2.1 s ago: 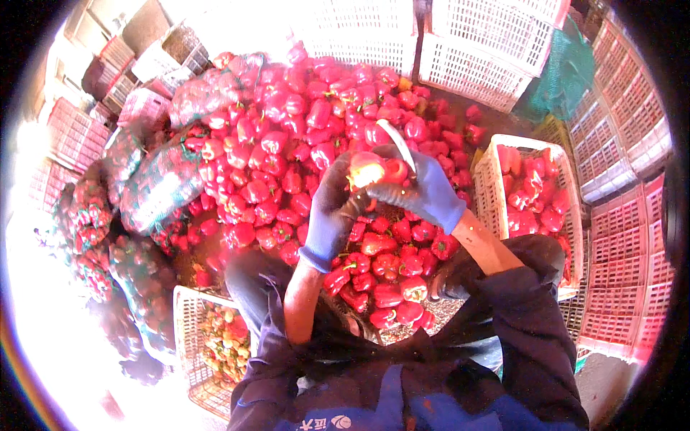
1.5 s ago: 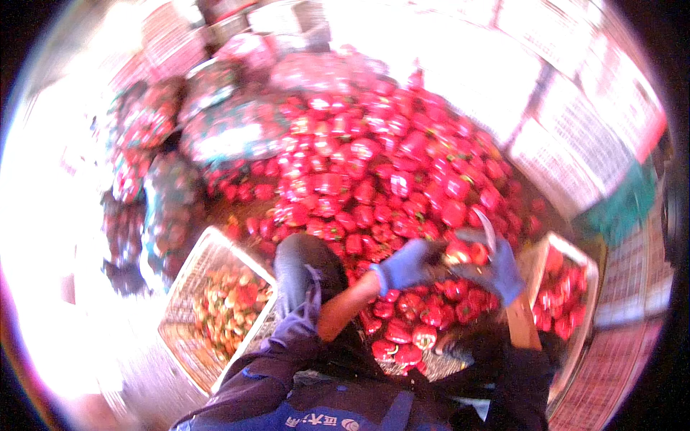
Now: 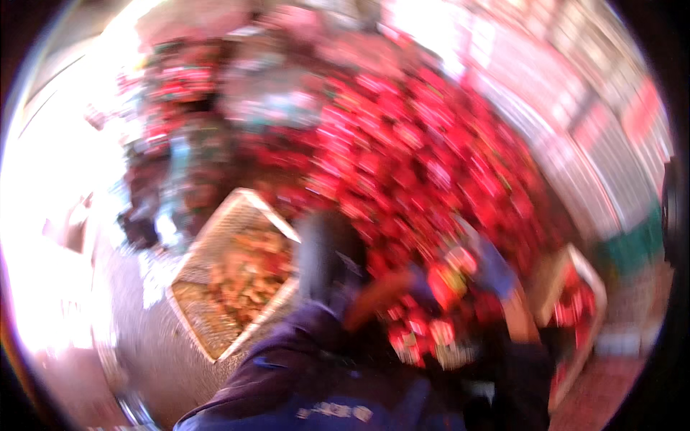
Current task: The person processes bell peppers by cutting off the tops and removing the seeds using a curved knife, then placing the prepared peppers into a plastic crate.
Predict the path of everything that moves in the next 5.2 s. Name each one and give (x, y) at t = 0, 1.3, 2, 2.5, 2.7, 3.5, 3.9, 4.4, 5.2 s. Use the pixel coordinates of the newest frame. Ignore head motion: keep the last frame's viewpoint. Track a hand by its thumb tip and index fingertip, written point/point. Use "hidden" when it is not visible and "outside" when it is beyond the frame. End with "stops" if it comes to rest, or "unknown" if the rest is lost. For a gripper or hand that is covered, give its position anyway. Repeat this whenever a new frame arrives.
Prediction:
curved knife with wooden handle: (472, 239) (619, 299) (603, 243) (540, 212) (532, 214) (543, 202) (610, 223) (630, 319) (605, 259)
red bell pepper: hidden hidden (430, 170) (524, 216) (520, 220) (521, 205) (593, 224) hidden hidden
pepper stem and core: hidden hidden hidden (514, 213) (512, 212) (507, 208) (469, 156) hidden hidden
left hand: (470, 291)/(481, 280) (374, 174)/(374, 156) (430, 176)/(434, 162) (510, 222)/(520, 198) (510, 206)/(512, 218) (503, 221)/(512, 212) (462, 162)/(470, 149) (287, 150)/(288, 135) (471, 283)/(486, 263)
right hand: (456, 265)/(457, 229) (597, 296)/(607, 283) (582, 253)/(596, 228) (516, 230)/(528, 194) (513, 228)/(526, 197) (524, 209)/(524, 195) (590, 226)/(596, 221) (620, 314)/(622, 313) (620, 230)/(615, 228)

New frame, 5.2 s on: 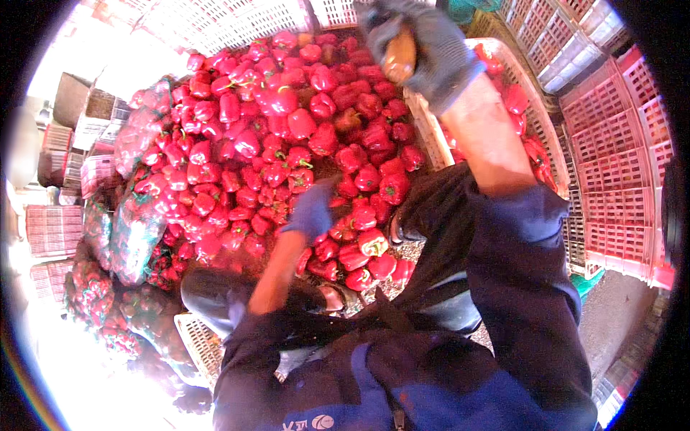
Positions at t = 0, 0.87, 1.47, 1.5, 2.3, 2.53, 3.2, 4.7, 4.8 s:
curved knife with wooden handle: (401, 43) (323, 60) (238, 171) (237, 173) (253, 157) (264, 153) (270, 131) (288, 111) (287, 111)
red bell pepper: hidden (252, 128) (209, 179) (208, 181) (237, 177) (250, 179) (261, 163) (279, 146) (282, 145)
left hand: (340, 208)/(333, 179) (233, 135)/(249, 104) (242, 192)/(191, 166) (243, 192)/(190, 166) (241, 185)/(232, 160) (239, 185)/(246, 158) (246, 169)/(257, 160) (281, 185)/(250, 153) (278, 181)/(247, 154)
right hand: outside/(364, 8) (300, 75)/(306, 65) (240, 204)/(237, 138) (236, 207)/(236, 140) (244, 204)/(234, 145) (255, 195)/(253, 157) (262, 168)/(265, 144) (286, 157)/(274, 112) (287, 159)/(275, 114)

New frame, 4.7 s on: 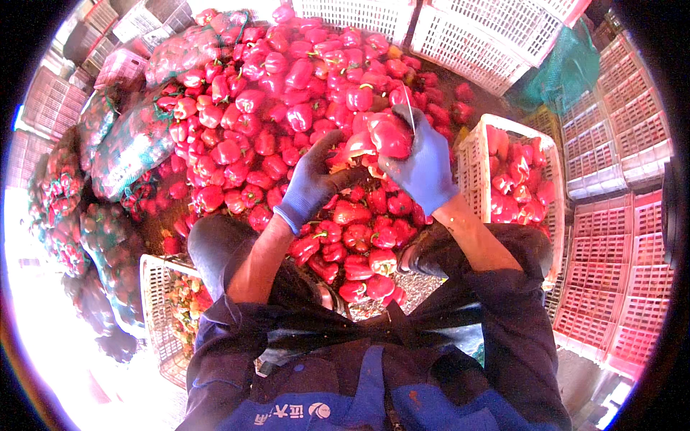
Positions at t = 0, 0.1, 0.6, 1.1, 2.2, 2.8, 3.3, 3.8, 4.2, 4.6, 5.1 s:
curved knife with wooden handle: (411, 116) (410, 116) (526, 81) hidden (550, 108) (426, 167) (395, 125) (375, 120) (374, 125) (378, 138) (389, 117)
red bell pepper: (377, 140) (378, 141) (475, 91) (538, 201) hidden hidden hidden hidden hidden hidden hidden
red bell pepper: hidden hidden hidden hidden hidden (317, 152) (298, 83) (315, 102) (324, 103) (285, 91) (365, 136)
pepper stem and core: hidden (339, 165) (288, 153) (218, 148) hidden hidden hidden hidden hidden hidden hidden
pepper stem and core: hidden hidden hidden hidden hidden hidden hidden (312, 93) (320, 92) (338, 104) (359, 118)
left hand: (355, 176)/(333, 129) (349, 170)/(331, 129) (281, 131)/(289, 123) (216, 140)/(213, 121) (243, 126)/(238, 108) (324, 164)/(320, 140) (293, 79)/(294, 67) (330, 127)/(307, 80) (335, 123)/(315, 80) (266, 91)/(274, 77) (367, 146)/(361, 118)
right hand: (385, 154)/(398, 110) (384, 156)/(397, 112) (484, 103)/(513, 80) (533, 203)/(551, 197) (535, 111)/(528, 104) (411, 139)/(405, 145) (387, 143)/(387, 128) (378, 147)/(387, 132) (373, 154)/(385, 143) (382, 155)/(395, 149) (375, 151)/(381, 132)

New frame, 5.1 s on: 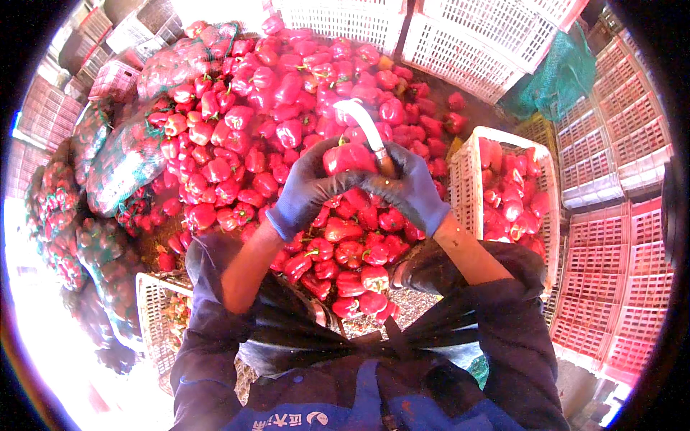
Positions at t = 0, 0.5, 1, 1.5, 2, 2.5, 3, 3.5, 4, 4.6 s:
curved knife with wooden handle: (374, 140) (376, 137) (391, 133) (395, 128) (372, 146) (382, 136) (382, 146) (376, 141) (399, 134) (455, 160)
red bell pepper: (349, 161) (356, 182) (363, 187) (360, 182) (346, 167) (353, 167) (358, 180) (355, 167) (368, 165) (531, 205)
pepper stem and core: (343, 142) (343, 155) (346, 162) (332, 169) (311, 147) (325, 147) (333, 163) (324, 151) (225, 133) hidden
left hand: (351, 173)/(346, 140) (349, 183)/(354, 151) (349, 190)/(356, 155) (342, 189)/(339, 151) (315, 148)/(316, 141) (330, 149)/(332, 133) (346, 172)/(335, 140) (335, 158)/(323, 140) (221, 117)/(227, 111) (194, 137)/(200, 127)
right hand: (359, 178)/(366, 155) (371, 177)/(380, 160) (376, 172)/(381, 163) (377, 166)/(382, 152) (368, 175)/(380, 164) (371, 166)/(375, 164) (358, 185)/(376, 170) (352, 182)/(374, 161) (370, 180)/(391, 157) (530, 207)/(545, 198)

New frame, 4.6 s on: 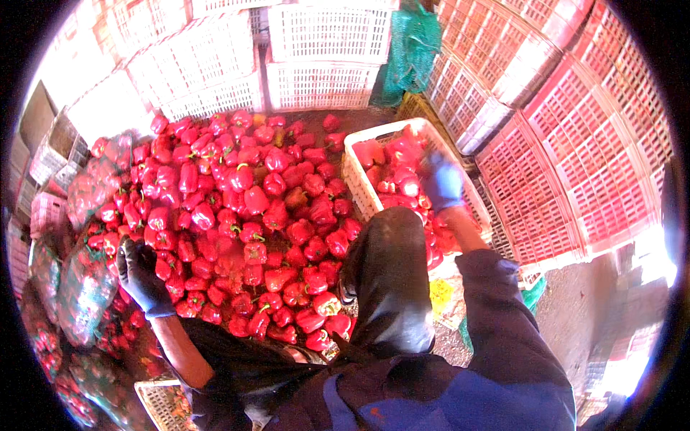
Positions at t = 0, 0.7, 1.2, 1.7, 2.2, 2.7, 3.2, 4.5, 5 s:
curved knife with wooden handle: (327, 176) (369, 173) (365, 92) (313, 123) (312, 117) (252, 161) (219, 192) (216, 211) (228, 199)
red bell pepper: hidden hidden hidden hidden (255, 256) (230, 185) (182, 226) (209, 240) (221, 254)
left hand: (125, 249)/(126, 240) (162, 423)/(154, 421) (128, 274)/(118, 260) (264, 274)/(240, 262) (258, 257)/(246, 254) (240, 214)/(216, 180) (204, 243)/(180, 207) (211, 246)/(206, 220) (200, 263)/(213, 234)
right hand: (414, 175)/(424, 159) (379, 184)/(385, 178) (364, 109)/(362, 103) (301, 127)/(294, 130) (298, 136)/(295, 138) (243, 183)/(244, 177) (225, 221)/(224, 197) (220, 261)/(214, 207) (236, 247)/(228, 225)

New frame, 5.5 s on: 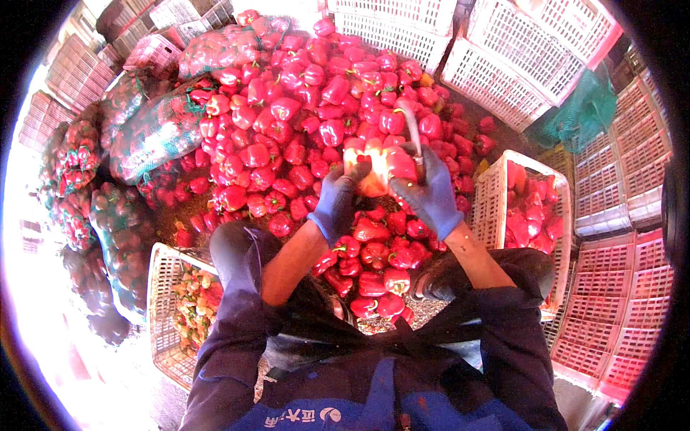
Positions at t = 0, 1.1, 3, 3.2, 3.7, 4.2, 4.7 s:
curved knife with wooden handle: (415, 135) (421, 139) hidden hidden (460, 126) (382, 155) (531, 142)
red bell pepper: (377, 167) (384, 171) (538, 186) hidden hidden hidden hidden
pepper stem and core: hidden hidden (363, 159) (390, 158) (409, 166) (378, 190) (202, 202)
left hand: (363, 162)/(367, 162) (374, 180)/(362, 139) (359, 159)/(363, 144) (385, 161)/(388, 140) (392, 162)/(406, 146) (360, 174)/(380, 171) (188, 207)/(191, 186)
right hand: (393, 178)/(403, 151) (386, 178)/(400, 153) (524, 189)/(525, 189) (531, 199)/(535, 203) (456, 168)/(459, 140) (394, 185)/(393, 167) (516, 143)/(513, 130)

